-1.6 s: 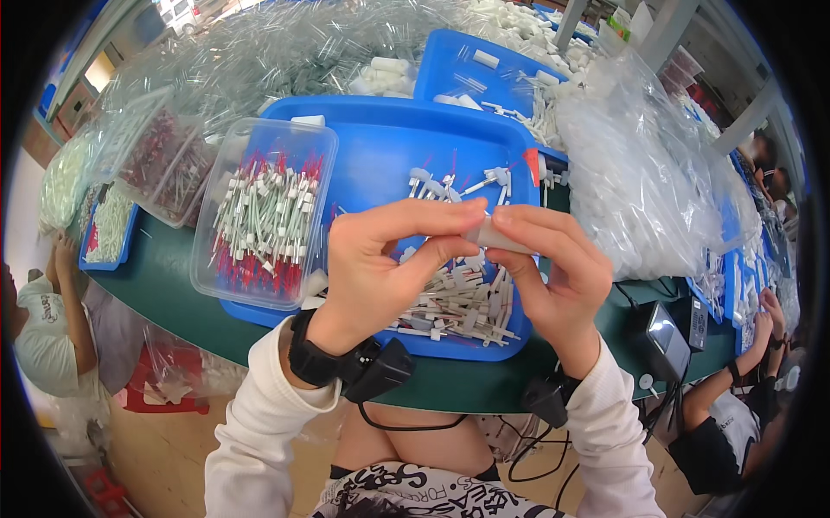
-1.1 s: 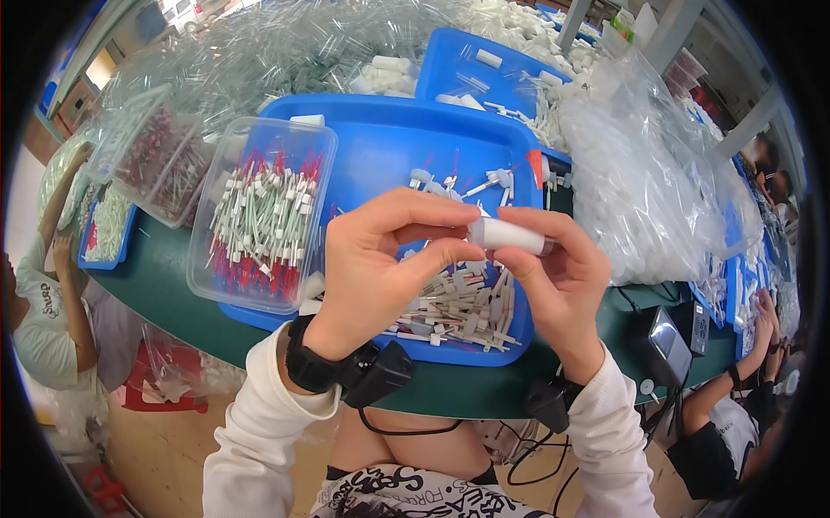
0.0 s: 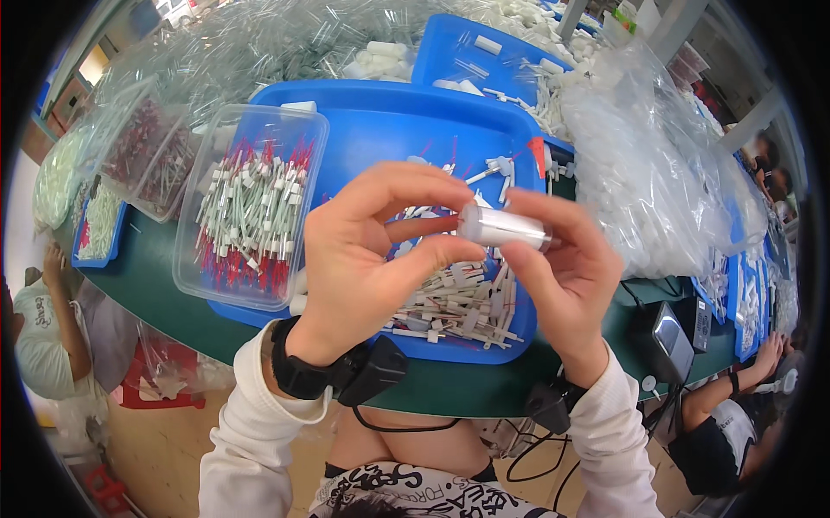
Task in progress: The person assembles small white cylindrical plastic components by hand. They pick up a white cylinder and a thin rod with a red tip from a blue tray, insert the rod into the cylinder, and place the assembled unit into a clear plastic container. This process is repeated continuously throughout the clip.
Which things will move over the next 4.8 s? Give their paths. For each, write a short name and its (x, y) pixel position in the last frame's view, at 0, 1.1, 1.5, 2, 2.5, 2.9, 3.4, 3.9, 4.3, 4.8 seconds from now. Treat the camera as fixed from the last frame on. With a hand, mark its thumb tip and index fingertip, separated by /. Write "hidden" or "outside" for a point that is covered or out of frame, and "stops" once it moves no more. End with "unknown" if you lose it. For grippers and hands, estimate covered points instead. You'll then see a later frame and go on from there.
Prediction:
white cylinder assembly in clear tube: (507, 229) (537, 258) (548, 256) (540, 248) (560, 267) (537, 249) (511, 272) (489, 208) (483, 254) (290, 375)
left hand: (457, 236)/(460, 193) (465, 230)/(464, 185) (470, 234)/(480, 218) (465, 219)/(472, 210) (466, 217)/(471, 212) (455, 209)/(470, 211) (489, 280)/(499, 238) (459, 234)/(460, 181) (421, 272)/(432, 235) (295, 379)/(284, 371)
right hand: (505, 250)/(513, 202) (564, 204)/(534, 269) (564, 218)/(550, 272) (583, 184)/(536, 241) (572, 215)/(561, 270) (569, 185)/(543, 253) (568, 194)/(466, 239) (566, 225)/(551, 208) (530, 249)/(517, 243) (556, 323)/(540, 331)

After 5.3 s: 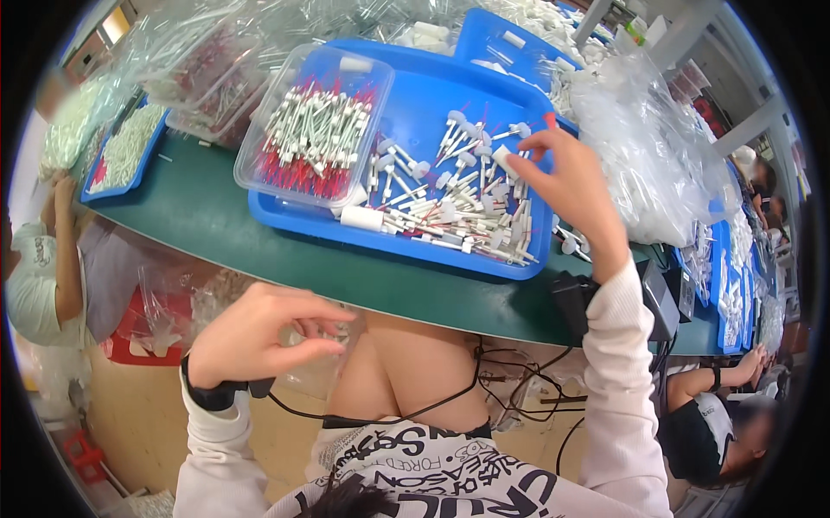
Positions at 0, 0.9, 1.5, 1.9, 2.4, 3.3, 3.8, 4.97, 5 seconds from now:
white cylinder: (506, 161) (567, 139) (566, 140) (592, 134) (572, 138) (544, 138) (499, 76) (520, 121) (519, 121)
thin rod with red wires and round cap: hidden (500, 136) (527, 132) (530, 136) (525, 135) (518, 150) (477, 89) (492, 128) (491, 129)
left hand: (337, 347)/(346, 318) (486, 142)/(494, 120) (502, 139)/(518, 123) (511, 140)/(503, 133) (505, 145)/(513, 111) (524, 163)/(529, 123) (494, 95)/(490, 82) (516, 139)/(512, 125) (516, 140)/(513, 126)
right hand: (522, 163)/(530, 153) (549, 160)/(553, 131) (575, 153)/(561, 132) (585, 153)/(568, 132) (566, 151)/(559, 149) (531, 176)/(540, 126) (505, 67)/(505, 53) (542, 166)/(549, 132) (542, 166)/(551, 132)

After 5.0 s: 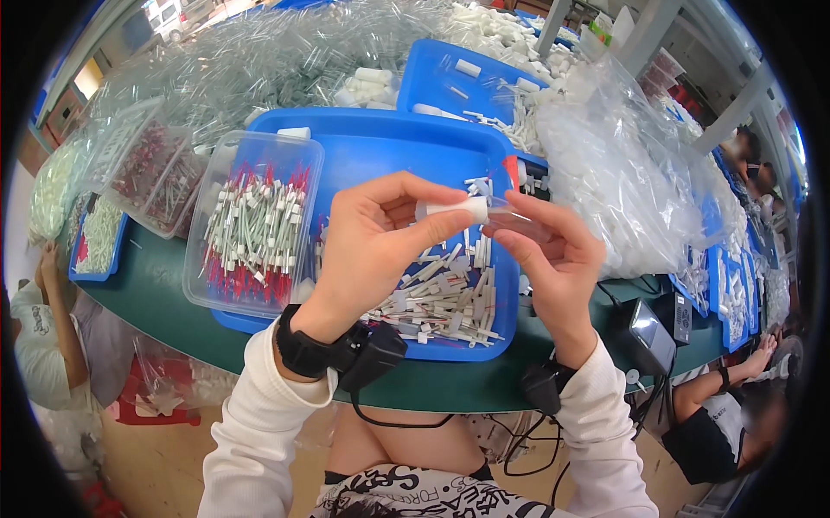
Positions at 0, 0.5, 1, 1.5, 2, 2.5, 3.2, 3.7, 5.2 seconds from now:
white cylinder: (458, 211) (481, 221) (502, 228) (501, 235) (495, 249) (501, 245) (508, 249) (504, 247) (543, 252)
thin rod with red wires and round cap: (434, 210) (458, 216) (475, 225) (479, 228) (476, 241) (474, 237) (481, 235) (478, 245) (546, 241)
clear tube: (519, 220) (519, 228) (511, 231) (507, 237) (499, 251) (503, 246) (511, 250) (506, 249) (542, 255)
left hand: (464, 221)/(461, 200) (444, 231)/(450, 204) (446, 237)/(464, 210) (452, 232)/(470, 206) (452, 248)/(467, 221) (454, 253)/(469, 217) (464, 248)/(471, 203) (445, 258)/(460, 236) (463, 240)/(467, 190)
right hand: (501, 240)/(508, 198) (497, 246)/(499, 206) (499, 244)/(496, 212) (493, 249)/(501, 213) (503, 253)/(495, 229) (483, 258)/(493, 219) (491, 258)/(503, 224) (487, 262)/(493, 228) (562, 220)/(544, 266)

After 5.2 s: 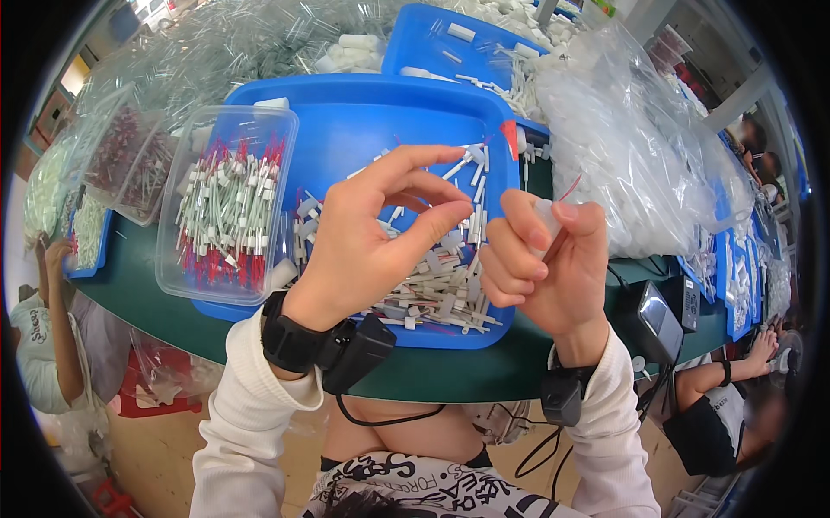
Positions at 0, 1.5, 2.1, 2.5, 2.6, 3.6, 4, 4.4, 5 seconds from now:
white cylinder: (546, 227) (468, 238) (484, 251) (489, 247) (489, 248) (225, 389) hidden hidden hidden
thin rod with red wires and round cap: (549, 214) (468, 215) (485, 229) (487, 221) (490, 226) (205, 397) hidden hidden hidden
clear tube: (545, 229) (468, 241) (485, 256) (489, 251) (489, 253) (227, 389) hidden hidden hidden
left hand: (453, 211)/(457, 155) (475, 254)/(484, 196) (479, 250)/(494, 219) (489, 255)/(503, 231) (481, 262)/(491, 217) (223, 409)/(208, 380) (296, 404)/(285, 370) (289, 363)/(294, 345) (367, 220)/(366, 192)
right hand: (568, 190)/(547, 242) (539, 188)/(435, 202) (519, 193)/(453, 263) (517, 197)/(452, 256) (511, 198)/(474, 269) (581, 167)/(539, 149) (505, 199)/(497, 179) (459, 248)/(450, 229) (488, 204)/(470, 194)

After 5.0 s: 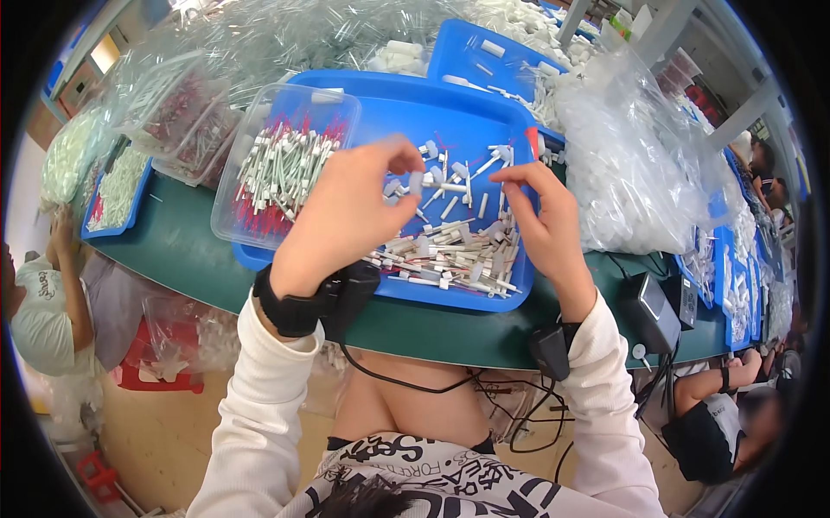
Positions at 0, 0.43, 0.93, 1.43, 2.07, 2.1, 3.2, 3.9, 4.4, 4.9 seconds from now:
thin rod with red wires: hidden (438, 130) (412, 117) (401, 118) (412, 151) (415, 153) (461, 198) (381, 146) (378, 153) (379, 175)
round translucent cap: (415, 183) (409, 140) (380, 125) (366, 119) (379, 128) (384, 132) hidden hidden hidden hidden
small white sleeve: (482, 205) (482, 205) hidden hidden (486, 147) (501, 152) (487, 168) hidden hidden hidden
left hand: (415, 194)/(416, 170) (425, 159)/(406, 129) (400, 143)/(379, 114) (377, 134)/(366, 105) (379, 148)/(360, 100) (385, 152)/(364, 103) (454, 206)/(449, 165) (415, 161)/(427, 152) (401, 149)/(430, 145) (428, 180)/(434, 163)
right hand: (513, 192)/(499, 182) (468, 196)/(464, 185) (473, 186)/(460, 172) (470, 179)/(465, 172) (488, 160)/(481, 155) (488, 165)/(478, 161) (486, 160)/(436, 119) (676, 174)/(680, 167) (650, 158)/(649, 147) (548, 174)/(527, 156)

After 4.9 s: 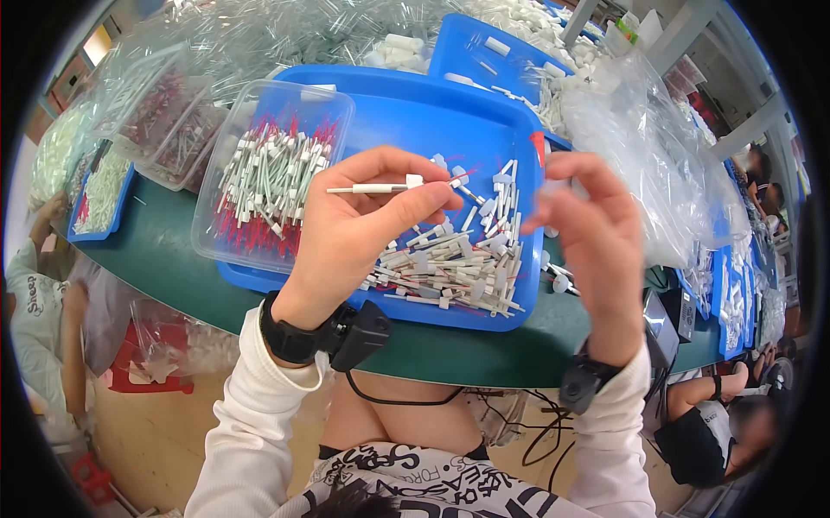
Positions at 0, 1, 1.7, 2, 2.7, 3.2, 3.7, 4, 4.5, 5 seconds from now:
thin rod with red wires: (380, 188) (400, 190) (424, 194) (436, 196) (474, 226) (474, 226) (463, 206) (452, 182) (457, 157) (447, 155)
round translucent cap: hidden (493, 200) (486, 208) (489, 201) (492, 219) (486, 217) (474, 201) (419, 163) (410, 158) (404, 155)
left hand: (436, 195)/(442, 175) (451, 201)/(461, 191) (435, 186)/(458, 184) (438, 201)/(445, 181) (450, 225)/(460, 213) (443, 227)/(459, 218) (454, 215)/(456, 155) (436, 184)/(432, 140) (420, 167)/(413, 142) (407, 160)/(403, 137)
right hand: (567, 194)/(545, 172) (491, 218)/(493, 180) (485, 226)/(492, 188) (491, 226)/(493, 182) (487, 239)/(489, 202) (489, 239)/(487, 202) (507, 211)/(515, 155) (465, 211)/(456, 222) (524, 61)/(515, 55) (507, 64)/(499, 44)

